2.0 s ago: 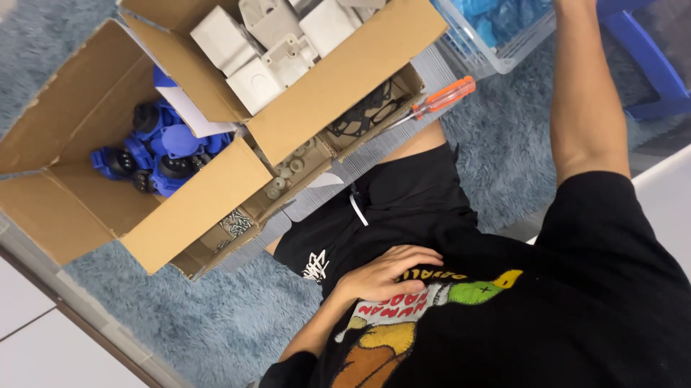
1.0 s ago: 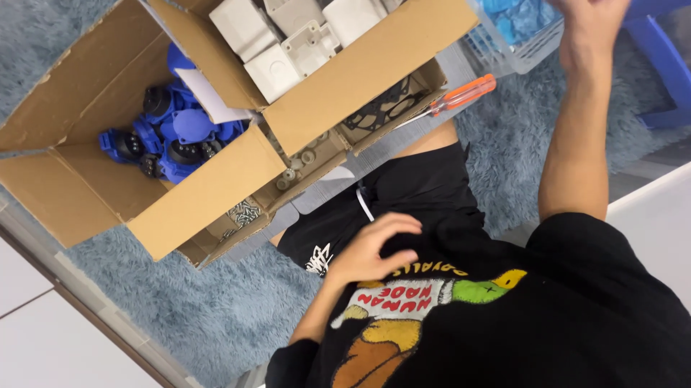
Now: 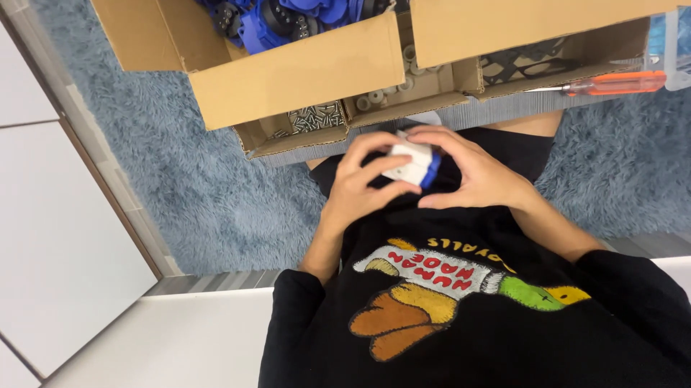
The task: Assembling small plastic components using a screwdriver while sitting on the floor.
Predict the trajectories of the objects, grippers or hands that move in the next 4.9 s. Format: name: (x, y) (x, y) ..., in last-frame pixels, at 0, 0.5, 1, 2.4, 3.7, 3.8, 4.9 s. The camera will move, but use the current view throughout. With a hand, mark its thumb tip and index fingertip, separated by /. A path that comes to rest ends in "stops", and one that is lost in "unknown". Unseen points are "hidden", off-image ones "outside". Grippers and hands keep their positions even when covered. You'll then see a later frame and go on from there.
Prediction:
white socket box with blue lid: (411, 164) (415, 147) stops
small white plastic cap: (397, 171) (405, 151) (406, 151) hidden hidden hidden (385, 144)
left hand: (419, 185)/(412, 157) (411, 157)/(412, 139) (417, 151)/(408, 142) (410, 155)/(420, 146) (412, 158)/(419, 146) (418, 160)/(417, 147) (397, 154)/(384, 146)
right hand: (418, 204)/(410, 135) (415, 166)/(416, 127) stops

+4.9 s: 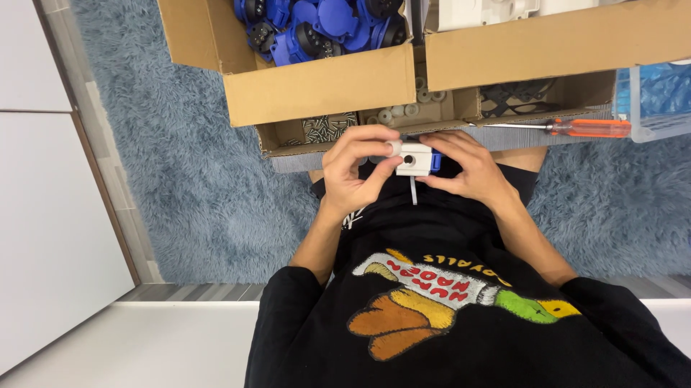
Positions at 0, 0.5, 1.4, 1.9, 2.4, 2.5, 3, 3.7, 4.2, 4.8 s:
small white plastic cap: (394, 148) (394, 151) (383, 143) (381, 142) (381, 139) (381, 138) (382, 139) hidden hidden hidden
left hand: (404, 158)/(393, 149) (403, 160)/(393, 152) (393, 146)/(385, 135) (394, 142)/(385, 135) (395, 141)/(385, 137) (394, 140)/(384, 136) (389, 139)/(387, 130) (396, 135)/(396, 138) (433, 181)/(426, 165) (433, 175)/(424, 153)
right hand: (418, 177)/(422, 142) (417, 177)/(422, 142) (417, 177)/(422, 143) (417, 178)/(421, 143) (417, 178)/(421, 143) (417, 178)/(420, 142) (417, 177)/(421, 143) (417, 175)/(421, 141) (526, 151)/(531, 141) (561, 136)/(582, 122)

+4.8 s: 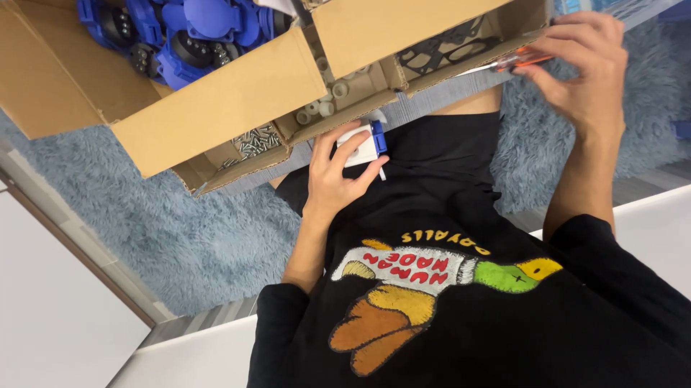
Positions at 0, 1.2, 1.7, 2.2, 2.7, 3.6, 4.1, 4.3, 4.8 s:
orange-handled screwdriver: (512, 61) (485, 118) stops
right hand: (511, 66)/(530, 44) (519, 118)/(519, 98) (513, 126)/(514, 105) (515, 109)/(510, 104) (515, 107)/(508, 102) (515, 127)/(518, 97) (517, 126)/(523, 102) (515, 116)/(509, 100) (515, 129)/(518, 98)

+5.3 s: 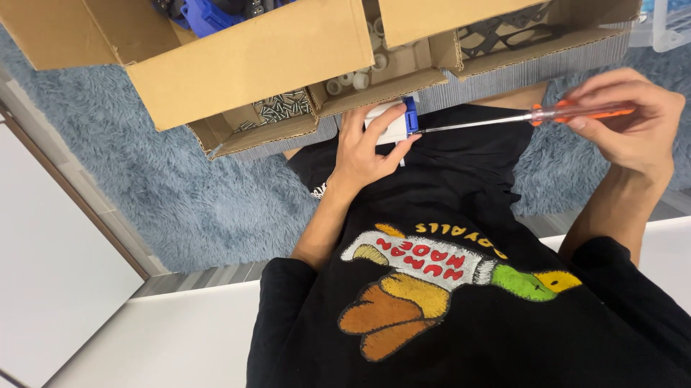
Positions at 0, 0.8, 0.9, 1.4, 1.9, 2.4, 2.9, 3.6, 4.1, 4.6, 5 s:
orange-handled screwdriver: (534, 115) (534, 117) (536, 117) (536, 117) (536, 116) (539, 113) (536, 117) (553, 120) (560, 110) (548, 107) (542, 109)
left hand: (417, 133)/(400, 108) (417, 133)/(400, 108) (417, 133)/(400, 108) (410, 134)/(402, 107) (406, 132)/(399, 106) (407, 127)/(399, 106) (403, 127)/(401, 106) (396, 146)/(395, 141) (294, 141)/(285, 146) (404, 133)/(390, 108) (390, 131)/(396, 131)
right hand: (567, 121)/(581, 98) (576, 100)/(568, 93) (573, 110)/(573, 95) (571, 107)/(572, 93) (571, 114)/(571, 99) (572, 126)/(582, 119) (571, 114)/(572, 101) (592, 131)/(600, 114) (600, 127)/(614, 105) (609, 110)/(613, 92) (601, 111)/(602, 96)

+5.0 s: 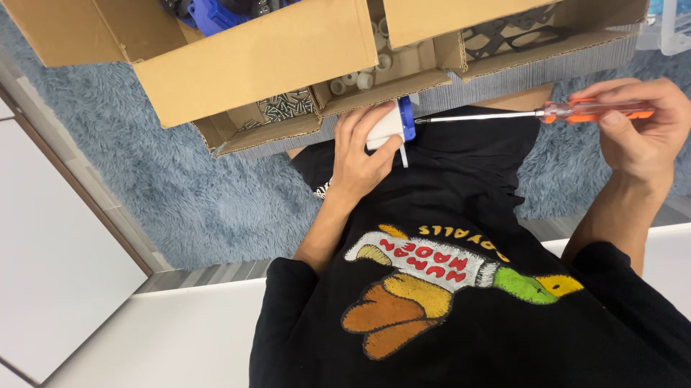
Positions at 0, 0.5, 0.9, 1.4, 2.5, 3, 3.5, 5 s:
orange-handled screwdriver: (545, 112) (534, 118) stops
left hand: (392, 132)/(398, 132) (406, 136)/(400, 131) (417, 138)/(405, 122) (413, 140)/(407, 123) (413, 140)/(407, 115) (414, 140)/(407, 115) stops
right hand: (604, 115)/(605, 100) (587, 119)/(590, 104) (582, 120)/(579, 100) (560, 127)/(564, 104) (562, 122)/(572, 103) stops

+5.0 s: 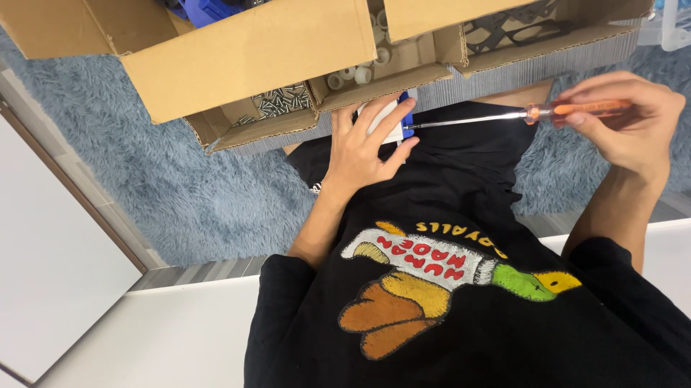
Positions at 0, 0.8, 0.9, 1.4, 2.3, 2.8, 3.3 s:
orange-handled screwdriver: (530, 114) (527, 115) (527, 116) (536, 113) (556, 100) stops
small metal screw: (408, 127) (408, 129) (408, 128) (409, 127) (267, 110) hidden hidden
left hand: (415, 134)/(410, 104) (400, 131)/(411, 108) (399, 131)/(411, 108) (403, 125)/(409, 108) (275, 111)/(266, 123) (413, 154)/(381, 111) (407, 135)/(393, 111)
right hand: (564, 113)/(571, 98) (564, 110)/(562, 94) (565, 108)/(561, 96) (567, 124)/(579, 108) (599, 117)/(621, 94) (627, 102)/(634, 79) (625, 106)/(631, 83)

